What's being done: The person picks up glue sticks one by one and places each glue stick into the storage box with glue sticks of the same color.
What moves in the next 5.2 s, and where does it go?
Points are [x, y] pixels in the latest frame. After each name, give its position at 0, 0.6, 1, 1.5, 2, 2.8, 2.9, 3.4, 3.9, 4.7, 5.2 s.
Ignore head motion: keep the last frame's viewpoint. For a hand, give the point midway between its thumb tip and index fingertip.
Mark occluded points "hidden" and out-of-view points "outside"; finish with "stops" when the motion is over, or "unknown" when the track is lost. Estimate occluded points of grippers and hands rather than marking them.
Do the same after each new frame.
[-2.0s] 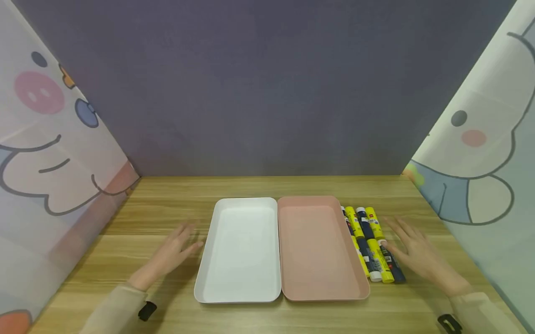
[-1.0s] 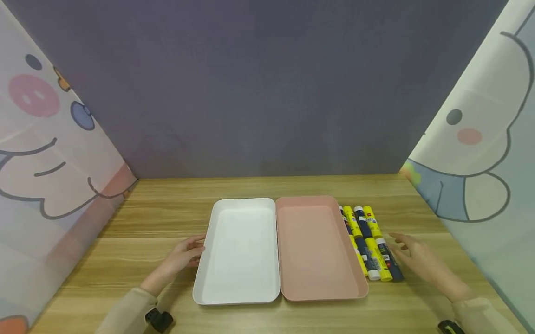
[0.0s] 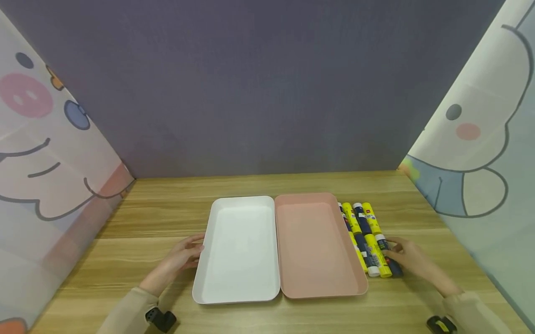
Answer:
dark blue glue stick: [390, 257] [390, 257] [394, 250] [384, 233] [358, 219] [321, 212] [315, 211] [294, 211] [270, 212] [242, 219] [237, 224]
right hand: [390, 250] [392, 253] [397, 247] [388, 228] [360, 213] [321, 203] [316, 203] [291, 205] [269, 206] [240, 213] [239, 214]

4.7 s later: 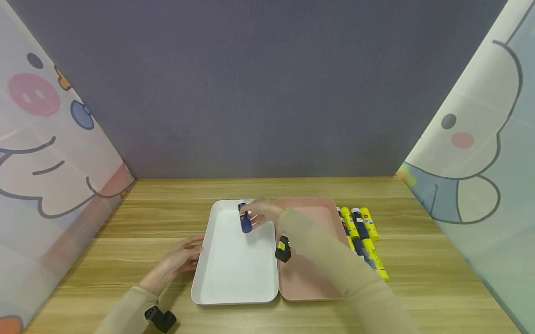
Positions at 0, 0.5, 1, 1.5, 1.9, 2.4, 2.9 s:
dark blue glue stick: [244, 217] [239, 222] [243, 225] [243, 224] [221, 228] stops
right hand: [240, 215] [239, 216] [241, 221] [241, 221] [243, 218] [239, 220] [252, 218]

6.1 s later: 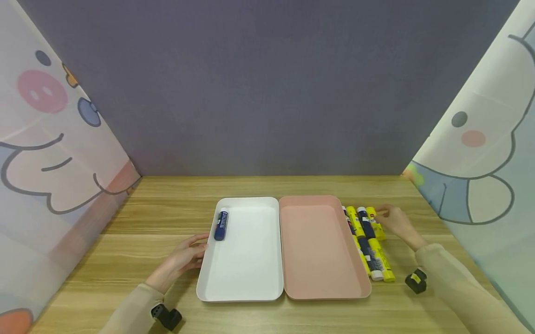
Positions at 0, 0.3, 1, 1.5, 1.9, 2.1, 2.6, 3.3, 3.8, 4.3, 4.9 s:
yellow glue stick: [375, 224] [376, 223] [375, 224] [376, 223] [377, 223] [377, 223] [377, 223] [375, 217] [369, 211] [355, 208] [334, 208]
right hand: [381, 217] [382, 218] [382, 220] [381, 221] [380, 222] [381, 222] [383, 221] [380, 214] [371, 207] [358, 203] [336, 203]

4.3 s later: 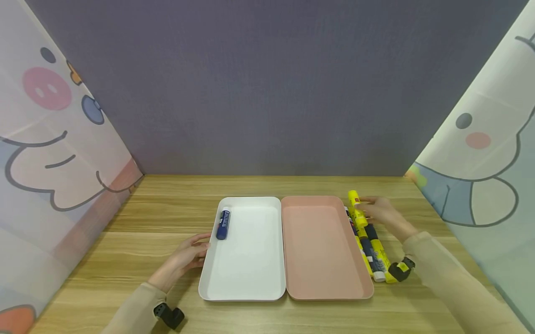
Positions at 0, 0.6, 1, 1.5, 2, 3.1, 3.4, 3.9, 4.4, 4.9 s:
yellow glue stick: [358, 209] [337, 209] [324, 211] [312, 214] [302, 216] [294, 219] [293, 220] [288, 221] stops
right hand: [360, 204] [339, 204] [325, 206] [313, 211] [303, 216] [294, 216] [293, 217] [297, 216] [311, 217] [333, 211]

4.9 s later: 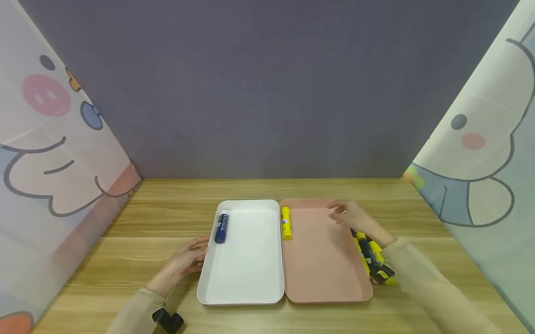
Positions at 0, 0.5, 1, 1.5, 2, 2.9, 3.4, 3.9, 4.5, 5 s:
dark blue glue stick: [366, 226] [366, 226] [366, 226] [366, 226] [367, 228] [367, 228] [370, 227] [368, 221] [363, 214] [351, 210]
right hand: [330, 213] [344, 211] [360, 213] [370, 216] [371, 222] [371, 224] [373, 221] [372, 216] [368, 210] [355, 205]

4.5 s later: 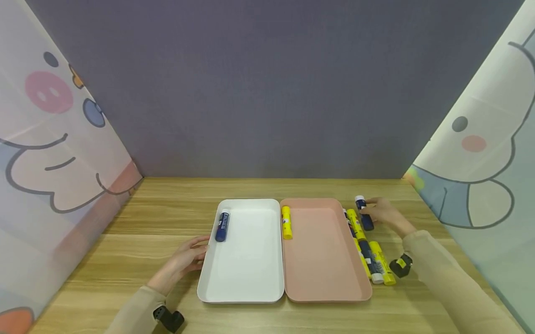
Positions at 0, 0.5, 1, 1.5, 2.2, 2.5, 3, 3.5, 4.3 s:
dark blue glue stick: [364, 213] [352, 209] [343, 210] [328, 210] [301, 210] [293, 210] [279, 211] [264, 213] [250, 220]
right hand: [368, 210] [355, 206] [345, 205] [330, 204] [300, 206] [291, 207] [277, 208] [263, 209] [248, 219]

